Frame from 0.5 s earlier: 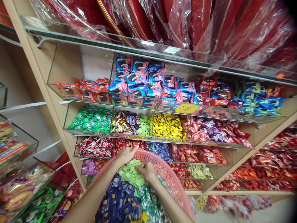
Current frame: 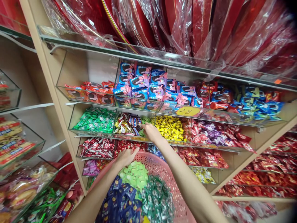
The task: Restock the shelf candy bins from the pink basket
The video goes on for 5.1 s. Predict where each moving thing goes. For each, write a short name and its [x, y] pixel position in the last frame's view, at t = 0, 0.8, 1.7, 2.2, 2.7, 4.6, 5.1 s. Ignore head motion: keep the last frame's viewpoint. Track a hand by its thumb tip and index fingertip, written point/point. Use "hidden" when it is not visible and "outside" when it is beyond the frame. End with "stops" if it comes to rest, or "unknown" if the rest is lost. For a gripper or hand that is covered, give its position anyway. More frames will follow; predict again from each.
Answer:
pink perforated candy basket: [139, 198] [136, 195] [136, 194] [136, 197] [135, 199] [137, 192] [127, 190]
light green wrapped candy: hidden hidden hidden [140, 129] [137, 159] hidden hidden
left hand: [138, 149]/[133, 158] [135, 149]/[131, 156] [133, 149]/[129, 158] [133, 149]/[129, 156] [133, 149]/[129, 158] [134, 149]/[131, 157] [125, 150]/[123, 158]
right hand: [145, 131]/[142, 130] [142, 134]/[139, 132] [142, 132]/[140, 128] [141, 130]/[141, 131] [141, 156]/[142, 159] [144, 123]/[144, 125] unknown

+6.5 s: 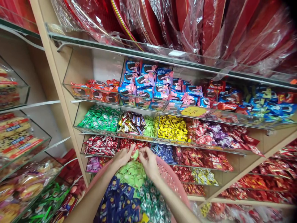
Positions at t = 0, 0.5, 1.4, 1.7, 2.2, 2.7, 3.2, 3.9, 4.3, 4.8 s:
pink perforated candy basket: [137, 197] [139, 202] [140, 201] [141, 199] [144, 194] [143, 192] [139, 190] [139, 191] [138, 193] [138, 194]
light green wrapped candy: [136, 154] [138, 173] hidden hidden hidden hidden hidden hidden hidden hidden
left hand: [134, 147]/[131, 157] [138, 149]/[135, 157] [141, 148]/[136, 156] [141, 148]/[136, 157] [144, 149]/[139, 158] [140, 147]/[136, 155] [136, 147]/[132, 154] stops
right hand: [141, 153]/[139, 154] [138, 169]/[141, 167] [141, 167]/[135, 161] [147, 162]/[143, 158] [154, 158]/[155, 152] [150, 126]/[151, 129] [149, 129]/[149, 133] [152, 126]/[151, 129] [151, 124]/[150, 126] [152, 123]/[151, 123]

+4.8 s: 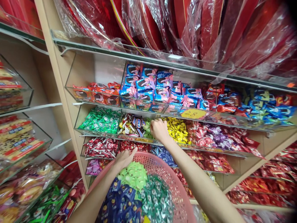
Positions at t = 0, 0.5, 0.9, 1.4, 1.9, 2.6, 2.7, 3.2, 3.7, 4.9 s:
pink perforated candy basket: [139, 198] [139, 199] [138, 199] [137, 206] [137, 202] [137, 194] [138, 194] [139, 196] [137, 199] [139, 202]
light green wrapped candy: hidden hidden [139, 144] [138, 168] hidden hidden hidden hidden hidden hidden
light green wrapped candy: hidden hidden hidden hidden hidden hidden hidden hidden [146, 130] [140, 153]
right hand: [152, 125]/[152, 126] [153, 126]/[153, 127] [143, 145]/[143, 148] [140, 171]/[139, 172] [144, 169]/[142, 170] [142, 164]/[140, 166] [142, 164]/[141, 165] [147, 136]/[147, 138] [148, 133]/[147, 134] [145, 156]/[144, 157]

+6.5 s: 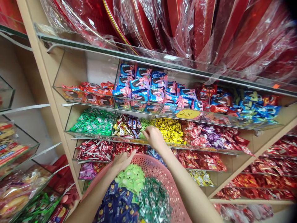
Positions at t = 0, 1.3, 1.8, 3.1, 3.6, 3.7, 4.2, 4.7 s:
pink perforated candy basket: [135, 199] [120, 199] [113, 196] [131, 212] [125, 212] [123, 212] [126, 213] [128, 204]
light green wrapped candy: hidden hidden hidden [135, 163] [133, 172] [132, 172] [131, 179] hidden
left hand: [135, 151]/[130, 160] [119, 150]/[114, 159] [114, 148]/[111, 157] [127, 153]/[123, 163] [125, 154]/[121, 162] [125, 154]/[120, 164] [127, 156]/[123, 164] [127, 156]/[123, 164]
right hand: [142, 131]/[144, 134] [144, 120]/[142, 121] [145, 122]/[144, 123] [138, 162]/[138, 163] [134, 171]/[133, 171] [134, 172]/[133, 172] [132, 183]/[132, 183] [135, 171]/[136, 173]

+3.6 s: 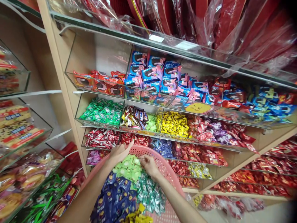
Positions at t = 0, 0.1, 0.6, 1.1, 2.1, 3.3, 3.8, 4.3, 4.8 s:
pink perforated candy basket: [132, 194] [131, 194] [133, 195] [135, 188] [132, 185] [131, 188] [133, 188] [132, 189] [132, 186]
light green wrapped candy: [138, 160] [138, 161] [137, 167] hidden hidden hidden hidden hidden hidden
right hand: [140, 160]/[139, 160] [140, 160]/[139, 160] [138, 170]/[138, 170] [142, 160]/[142, 161] [156, 120]/[155, 122] [133, 183]/[134, 175] [136, 180]/[136, 176] [140, 157]/[139, 157] [134, 153]/[133, 153]

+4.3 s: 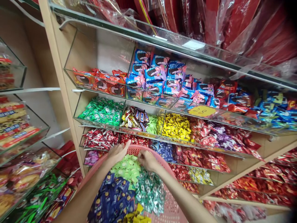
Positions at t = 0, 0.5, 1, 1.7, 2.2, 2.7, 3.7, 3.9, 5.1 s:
pink perforated candy basket: [130, 194] [130, 191] [131, 187] [131, 193] [130, 193] [129, 196] [131, 197] stops
light green wrapped candy: hidden hidden hidden hidden [147, 133] [135, 158] hidden hidden hidden
right hand: [139, 160]/[138, 160] [133, 155]/[132, 155] [151, 131]/[150, 132] [155, 124]/[154, 125] [150, 133]/[149, 135] [136, 157]/[136, 160] [137, 183]/[137, 177] [133, 189]/[135, 179] [127, 163]/[126, 159]

